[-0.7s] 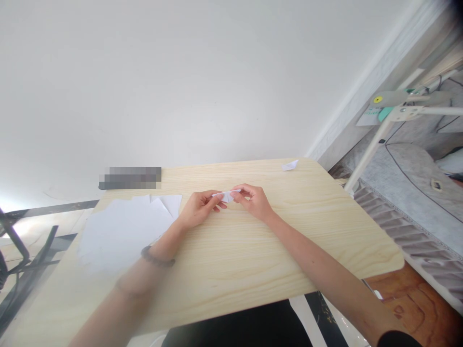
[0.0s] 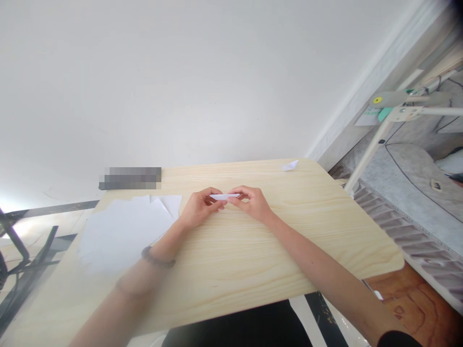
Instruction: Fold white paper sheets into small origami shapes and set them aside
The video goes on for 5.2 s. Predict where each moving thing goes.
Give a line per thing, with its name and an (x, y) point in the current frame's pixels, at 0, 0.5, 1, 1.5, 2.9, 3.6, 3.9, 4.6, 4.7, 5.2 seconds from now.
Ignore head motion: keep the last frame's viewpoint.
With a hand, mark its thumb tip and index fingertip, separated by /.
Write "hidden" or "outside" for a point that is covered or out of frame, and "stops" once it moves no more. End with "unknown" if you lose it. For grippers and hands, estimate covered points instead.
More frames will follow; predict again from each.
left hand: (226, 202)/(223, 199) (224, 199)/(225, 198) (225, 198)/(227, 200) (219, 191)/(222, 192) (225, 202)/(227, 194) (220, 200)/(225, 200) (219, 197)/(226, 193) (226, 199)/(227, 194) (226, 198)/(227, 193) (224, 195)/(226, 194)

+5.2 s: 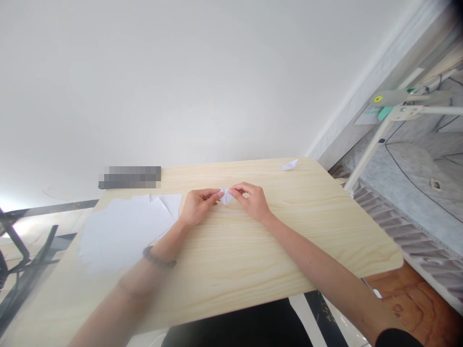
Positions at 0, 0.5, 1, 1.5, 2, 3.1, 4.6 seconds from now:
left hand: (223, 194)/(226, 193) (228, 201)/(227, 199) (228, 201)/(227, 201) (229, 201)/(228, 201) (229, 202)/(227, 203) (225, 195)/(226, 195) (226, 201)/(225, 201)

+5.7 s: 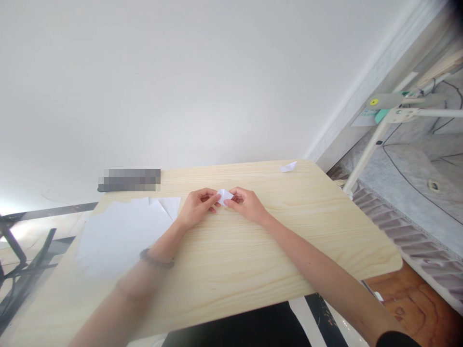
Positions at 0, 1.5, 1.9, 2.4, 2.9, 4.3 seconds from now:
left hand: (221, 196)/(222, 198) (221, 198)/(220, 199) (224, 199)/(225, 201) (215, 191)/(217, 190) (211, 187)/(212, 189) (222, 200)/(221, 190)
right hand: (226, 203)/(225, 198) (229, 197)/(226, 195) (228, 198)/(226, 201) (233, 191)/(231, 192) (239, 186)/(236, 187) (234, 193)/(230, 187)

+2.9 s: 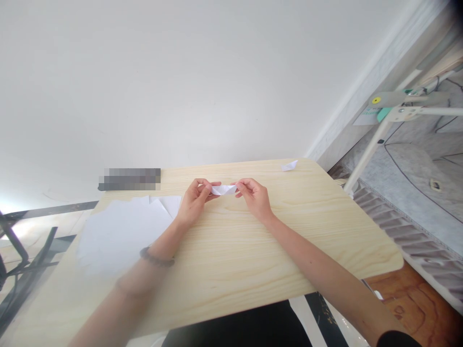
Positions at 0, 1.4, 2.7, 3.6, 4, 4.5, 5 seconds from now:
left hand: (212, 185)/(212, 187) (223, 199)/(222, 189) (221, 202)/(219, 194) (217, 202)/(218, 193) (215, 199)/(219, 196) stops
right hand: (240, 185)/(237, 186) (234, 191)/(231, 186) (233, 193)/(231, 191) (231, 199)/(225, 191) (230, 200)/(224, 194) stops

